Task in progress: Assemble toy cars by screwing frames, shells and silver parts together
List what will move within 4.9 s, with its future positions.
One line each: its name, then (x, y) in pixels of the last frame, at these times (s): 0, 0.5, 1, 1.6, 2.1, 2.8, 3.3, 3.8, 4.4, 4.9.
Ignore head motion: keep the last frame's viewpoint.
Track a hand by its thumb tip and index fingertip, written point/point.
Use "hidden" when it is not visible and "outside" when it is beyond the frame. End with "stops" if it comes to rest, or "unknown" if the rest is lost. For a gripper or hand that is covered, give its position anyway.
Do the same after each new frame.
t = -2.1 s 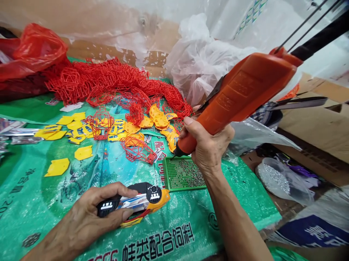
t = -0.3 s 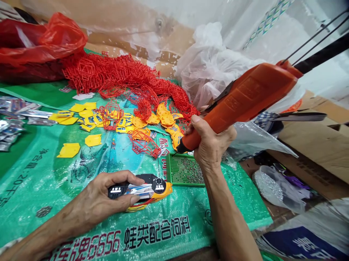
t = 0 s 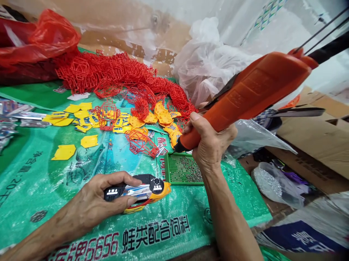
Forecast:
left hand: (137, 196)/(138, 190) (136, 195)/(139, 190) (136, 195)/(139, 190) (137, 195)/(139, 190) (136, 195)/(138, 189) (137, 196)/(145, 183) stops
right hand: (191, 113)/(195, 121) (191, 114)/(194, 123) (191, 114)/(193, 126) (190, 113)/(194, 124) (194, 112)/(202, 114) unknown

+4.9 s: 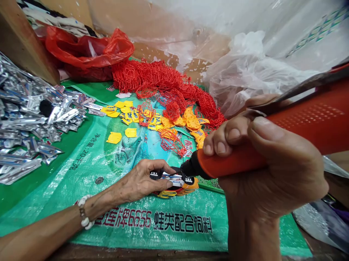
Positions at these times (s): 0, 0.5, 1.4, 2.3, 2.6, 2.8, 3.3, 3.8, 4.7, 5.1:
left hand: (175, 183)/(176, 179) (175, 184)/(176, 179) (173, 182)/(174, 178) (174, 184)/(173, 186) (175, 182)/(169, 187) (175, 182)/(170, 186) (176, 184)/(174, 183) stops
right hand: (241, 119)/(253, 127) (247, 119)/(244, 141) (270, 115)/(270, 137) (262, 127)/(248, 146) (279, 126)/(276, 137) (282, 127)/(277, 128) (273, 124)/(260, 140) (282, 124)/(259, 143) (271, 125)/(290, 111) (263, 124)/(268, 148)

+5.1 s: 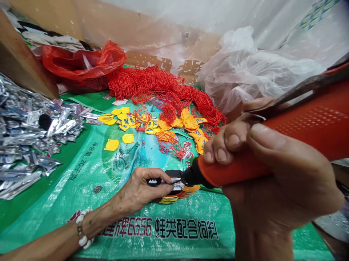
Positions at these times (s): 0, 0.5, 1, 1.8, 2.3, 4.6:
yellow and black toy car: (173, 188) (174, 188) (174, 187) (174, 187) (174, 186) (166, 178)
left hand: (173, 189)/(173, 189) (173, 190)/(175, 192) (174, 190)/(175, 190) (173, 190)/(170, 181) (173, 188)/(168, 181) (164, 166)/(162, 171)

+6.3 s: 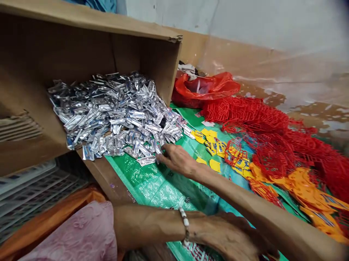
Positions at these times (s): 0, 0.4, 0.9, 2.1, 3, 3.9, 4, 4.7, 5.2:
yellow and black toy car: (264, 254) (266, 260) outside outside outside outside outside outside outside
silver side panel with blue stripe: hidden (155, 160) (220, 185) outside (218, 197) (200, 197) stops
silver side panel with blue stripe: hidden hidden hidden hidden hidden (282, 234) (290, 235) outside outside
left hand: outside outside outside outside outside/(262, 260) outside/(260, 254) outside/(260, 255) outside outside
right hand: (160, 158)/(162, 156) (153, 161)/(158, 160) (220, 187)/(220, 185) outside (232, 205)/(231, 201) (282, 233)/(282, 233) (288, 236)/(291, 240) outside outside

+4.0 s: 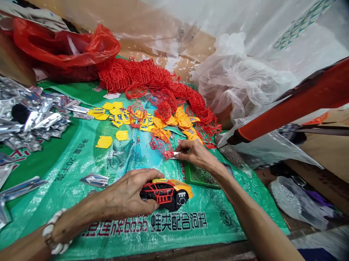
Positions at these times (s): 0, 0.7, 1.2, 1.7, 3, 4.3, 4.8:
silver side panel with blue stripe: (176, 154) (159, 190) (158, 194) (158, 195) (157, 196) (159, 193) (157, 197)
left hand: (153, 204)/(161, 180) (157, 204)/(165, 189) (160, 210)/(166, 187) (163, 210)/(165, 187) (159, 216)/(165, 186) (157, 211)/(163, 180) (158, 213)/(165, 183)
right hand: (175, 155)/(177, 156) (163, 190)/(170, 194) (166, 194)/(166, 197) (168, 204)/(163, 197) (165, 199)/(159, 195) (169, 201)/(160, 193) (169, 199)/(160, 201)

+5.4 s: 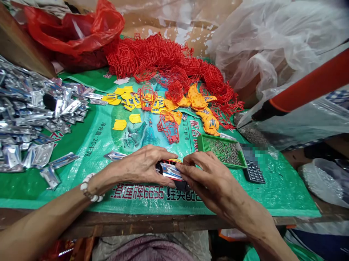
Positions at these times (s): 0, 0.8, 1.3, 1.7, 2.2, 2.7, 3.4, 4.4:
left hand: (175, 188)/(180, 163) (183, 175)/(181, 167) (182, 177)/(184, 167) (170, 190)/(182, 165) (173, 187)/(178, 172) (172, 187)/(176, 171) (173, 186)/(180, 168) (174, 184)/(180, 164)
right hand: (186, 176)/(181, 177) (186, 173)/(179, 171) (182, 180)/(174, 170) (178, 179)/(172, 172) (180, 182)/(168, 177) (182, 181)/(171, 179) (182, 175)/(167, 168) (182, 173)/(183, 176)

